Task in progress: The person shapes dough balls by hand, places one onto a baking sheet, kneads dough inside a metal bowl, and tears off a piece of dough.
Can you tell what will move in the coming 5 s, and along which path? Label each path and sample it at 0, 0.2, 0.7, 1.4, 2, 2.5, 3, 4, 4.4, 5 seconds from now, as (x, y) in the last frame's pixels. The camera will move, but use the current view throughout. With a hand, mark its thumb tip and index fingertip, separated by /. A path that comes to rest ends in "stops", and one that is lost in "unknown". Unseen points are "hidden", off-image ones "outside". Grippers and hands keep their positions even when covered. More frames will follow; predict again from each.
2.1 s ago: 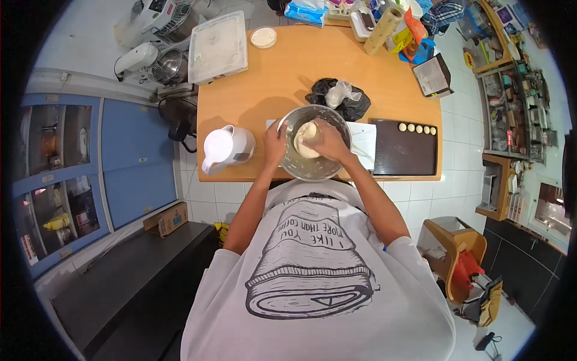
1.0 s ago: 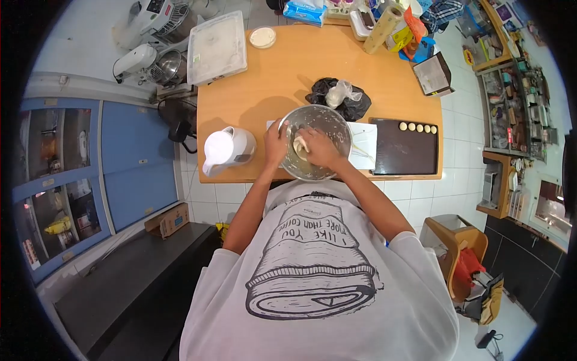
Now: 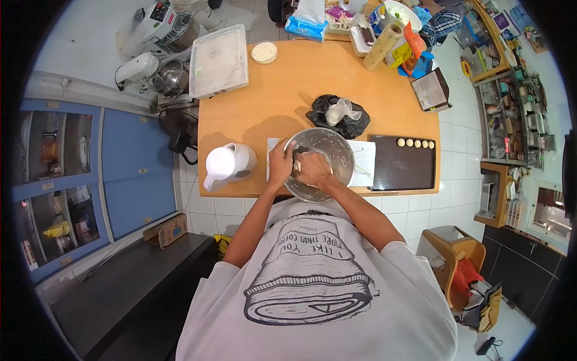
large lump of pale dough: (303, 168) (305, 168) (309, 170) (304, 169) (307, 174) (311, 166) (300, 164) (298, 174) (297, 165) (306, 152)
left hand: (294, 142)/(293, 140) (294, 141)/(292, 140) (292, 140)/(291, 138) (290, 141)/(288, 138) (289, 140)/(288, 137) (287, 140)/(286, 138) (288, 140)/(287, 138) (285, 143)/(285, 140) (286, 140)/(285, 137) (282, 142)/(282, 140)
right hand: (300, 173)/(300, 164) (300, 171)/(300, 160) (308, 182)/(303, 160) (299, 172)/(301, 160) (306, 179)/(301, 156) (303, 171)/(307, 154) (297, 168)/(299, 159) (296, 183)/(295, 161) (289, 164)/(295, 156) (307, 178)/(308, 157)

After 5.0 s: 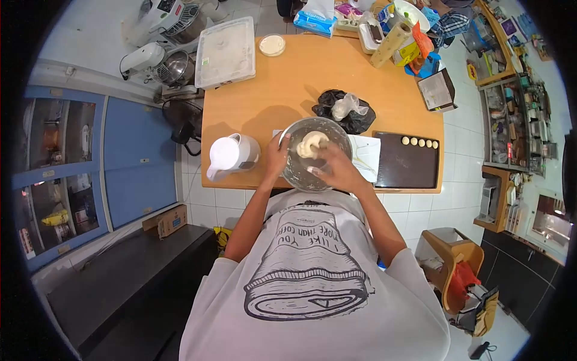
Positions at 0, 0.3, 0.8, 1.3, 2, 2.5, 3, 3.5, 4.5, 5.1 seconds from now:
large lump of pale dough: (312, 144) (319, 157) (318, 151) (315, 171) (307, 162) (305, 166) (298, 153) (306, 165) (306, 156) (300, 166)
right hand: (312, 170)/(314, 149) (318, 173)/(319, 160) (315, 172)/(318, 160) (312, 178)/(309, 156) (300, 162)/(305, 147) (302, 173)/(304, 147) (297, 163)/(296, 147) (311, 176)/(311, 150) (315, 175)/(307, 154) (298, 174)/(301, 152)

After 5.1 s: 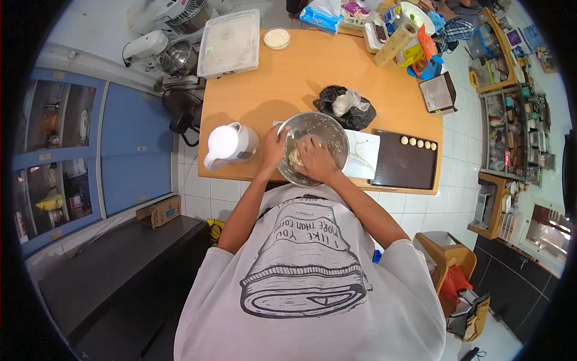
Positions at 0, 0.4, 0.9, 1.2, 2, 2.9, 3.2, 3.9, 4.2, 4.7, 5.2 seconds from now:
large lump of pale dough: (298, 158) (299, 149) (309, 138) (300, 136) (312, 164) (300, 150) (310, 163) (305, 166) (310, 160) (309, 138) (307, 158)
right hand: (296, 166)/(300, 145) (297, 155)/(303, 137) (302, 159)/(299, 135) (301, 142)/(299, 124) (322, 159)/(319, 140) (298, 156)/(301, 134) (306, 163)/(306, 141) (297, 150)/(302, 147) (305, 143)/(311, 143) (316, 137)/(320, 124) (300, 147)/(305, 140)

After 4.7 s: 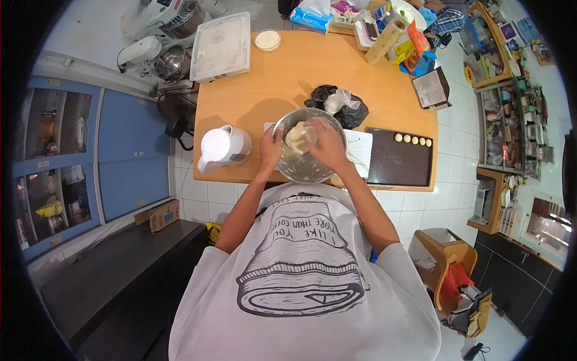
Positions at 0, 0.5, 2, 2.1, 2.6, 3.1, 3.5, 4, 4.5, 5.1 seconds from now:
large lump of pale dough: (299, 138) (299, 158) (302, 147) (304, 146) (310, 142) (307, 144) (306, 146) (310, 144) (309, 143) (311, 150)
small piece of pale dough: hidden hidden hidden hidden hidden hidden hidden (321, 132) (317, 144) (322, 135)
left hand: (281, 127)/(281, 126) (281, 127)/(281, 125) (280, 124)/(276, 118) (282, 126)/(276, 114) (316, 159)/(309, 127) (307, 158)/(302, 130) (310, 160)/(303, 131) (318, 162)/(303, 129) (306, 158)/(303, 129) (313, 150)/(315, 122)
right hand: (306, 137)/(310, 124) (291, 147)/(296, 140) (308, 147)/(306, 133) (314, 149)/(313, 131) (317, 144)/(316, 132) (319, 151)/(315, 139) (322, 156)/(318, 146) (319, 145)/(323, 131) (317, 146)/(318, 137) (324, 140)/(324, 130)

